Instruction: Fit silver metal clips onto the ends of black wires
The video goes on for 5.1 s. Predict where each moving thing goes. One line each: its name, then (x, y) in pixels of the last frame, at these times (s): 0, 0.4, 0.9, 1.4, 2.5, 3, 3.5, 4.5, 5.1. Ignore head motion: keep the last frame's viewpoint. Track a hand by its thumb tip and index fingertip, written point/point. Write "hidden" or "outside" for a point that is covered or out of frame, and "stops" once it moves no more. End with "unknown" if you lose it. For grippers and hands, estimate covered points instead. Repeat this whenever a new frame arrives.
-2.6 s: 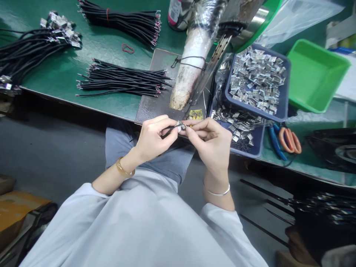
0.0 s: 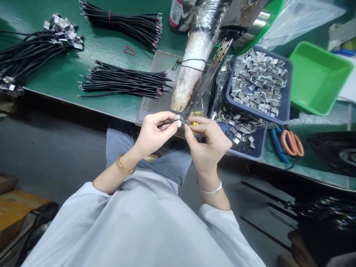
black wire: (167, 122) (167, 126) (165, 144) (165, 138) (173, 144) (164, 131) (166, 125) (163, 134) (168, 127)
silver metal clip: (185, 122) (184, 125) (186, 156) (189, 132) (185, 139) (185, 128) (184, 120) (183, 130) (185, 125)
left hand: (183, 124)/(180, 124) (183, 128)/(180, 128) (188, 158)/(177, 153) (188, 138)/(177, 139) (180, 139)/(177, 149) (183, 133)/(179, 130) (186, 123)/(181, 124) (178, 133)/(179, 135) (179, 127)/(183, 132)
right hand: (186, 125)/(185, 132) (183, 132)/(182, 137) (218, 121)/(224, 129) (231, 129)/(233, 133) (187, 134)/(186, 145) (192, 133)/(195, 135) (188, 125)/(186, 129) (190, 135)/(190, 137) (190, 129)/(190, 134)

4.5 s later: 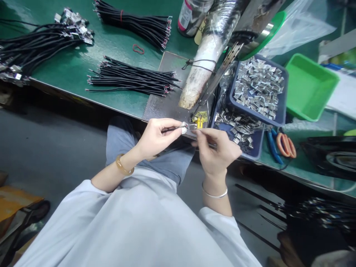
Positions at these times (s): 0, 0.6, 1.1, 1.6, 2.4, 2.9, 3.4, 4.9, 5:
black wire: (170, 130) (175, 124) (176, 120) (175, 122) (172, 138) (177, 154) (182, 152) (179, 133) (179, 133)
left hand: (186, 129)/(186, 132) (187, 123)/(190, 129) (186, 121)/(189, 125) (184, 123)/(188, 127) (185, 138)/(184, 143) (173, 179)/(172, 188) (196, 140)/(196, 141) (204, 134)/(188, 137) (205, 134)/(189, 137)
right hand: (197, 132)/(196, 133) (197, 126)/(197, 131) (195, 124)/(196, 128) (193, 125)/(194, 129) (212, 131)/(214, 133) (175, 146)/(181, 154) (186, 144)/(189, 155) (194, 131)/(193, 132) (194, 132)/(193, 132)

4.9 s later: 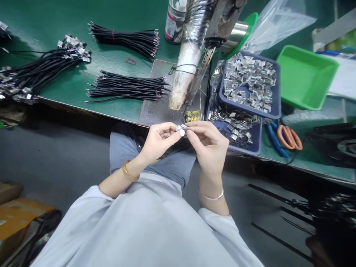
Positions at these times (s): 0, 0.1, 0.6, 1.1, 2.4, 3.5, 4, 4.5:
black wire: (171, 133) (170, 134) (169, 135) (169, 136) (165, 134) (168, 119) (168, 122) (168, 123)
silver metal clip: hidden hidden hidden hidden (192, 126) (189, 115) (187, 119) (184, 122)
left hand: (192, 133)/(181, 137) (193, 133)/(181, 137) (192, 133)/(181, 140) (192, 137)/(181, 142) (186, 136)/(179, 135) (185, 119)/(180, 124) (183, 124)/(180, 128) (177, 123)/(176, 130)
right hand: (186, 131)/(184, 131) (186, 131)/(184, 132) (184, 132)/(183, 133) (184, 133)/(182, 135) (198, 135)/(192, 131) (186, 127)/(182, 131) (184, 131)/(181, 134) (186, 128)/(185, 130)

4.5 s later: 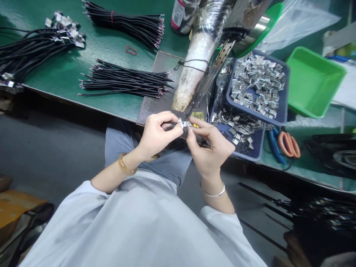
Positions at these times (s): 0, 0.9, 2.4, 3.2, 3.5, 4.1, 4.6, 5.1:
black wire: (170, 125) (171, 123) (171, 126) (174, 132) (170, 136) (168, 131) (170, 126) (167, 124)
silver metal clip: (187, 124) (187, 123) (186, 124) (190, 130) (186, 134) (187, 129) (188, 123) (187, 122)
left hand: (179, 125)/(178, 132) (182, 124)/(183, 128) (180, 127)/(181, 130) (180, 131)/(184, 135) (179, 137)/(179, 142) (181, 130)/(180, 136) (178, 124)/(182, 130) (180, 123)/(179, 129)
right hand: (189, 130)/(188, 133) (189, 127)/(190, 132) (187, 129)/(187, 136) (198, 125)/(201, 129) (191, 128)/(193, 133) (189, 135)/(190, 138) (188, 128)/(188, 132) (188, 127)/(188, 129)

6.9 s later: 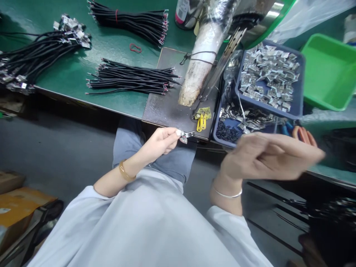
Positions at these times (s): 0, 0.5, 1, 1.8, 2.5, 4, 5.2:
black wire: (170, 139) (116, 117) (28, 28) hidden hidden hidden hidden
silver metal clip: (189, 135) (140, 112) (51, 21) hidden hidden hidden hidden
black wire: hidden hidden hidden (136, 74) (167, 124) (175, 131) (176, 118)
silver metal clip: hidden hidden hidden hidden hidden (204, 128) (198, 113)
thin solder wire: (241, 106) (231, 114) (252, 98) (249, 99) (241, 115) (220, 99) (196, 120)
left hand: (192, 132)/(180, 143) (139, 115)/(134, 122) (52, 10)/(49, 18) (142, 74)/(148, 76) (180, 126)/(178, 127) (200, 135)/(191, 136) (199, 117)/(192, 123)
right hand: (239, 138)/(235, 138) (220, 144)/(229, 146) (245, 123)/(247, 126) (230, 127)/(235, 129) (242, 125)/(244, 132) (205, 136)/(206, 135) (194, 124)/(194, 131)

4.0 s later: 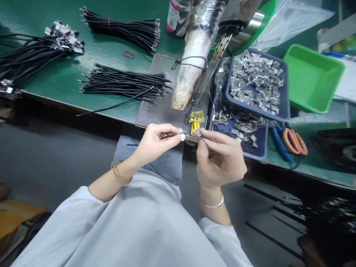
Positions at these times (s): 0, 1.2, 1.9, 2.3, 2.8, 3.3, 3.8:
black wire: (169, 136) (170, 122) (171, 126) (170, 129) (170, 122) stops
silver metal clip: (197, 133) (191, 118) (190, 122) (187, 125) (188, 121) stops
thin solder wire: (212, 103) (189, 124) (190, 124) (190, 124) hidden hidden hidden
left hand: (194, 139)/(185, 140) (192, 121)/(185, 127) (185, 125)/(187, 130) (183, 128)/(188, 132) (186, 123)/(188, 127) (194, 123)/(186, 130) (193, 124)/(188, 128)
right hand: (199, 141)/(199, 139) (188, 128)/(188, 135) (186, 131)/(187, 136) (190, 128)/(191, 131) (190, 126)/(191, 130) (189, 127)/(190, 133) (191, 129)/(193, 134)

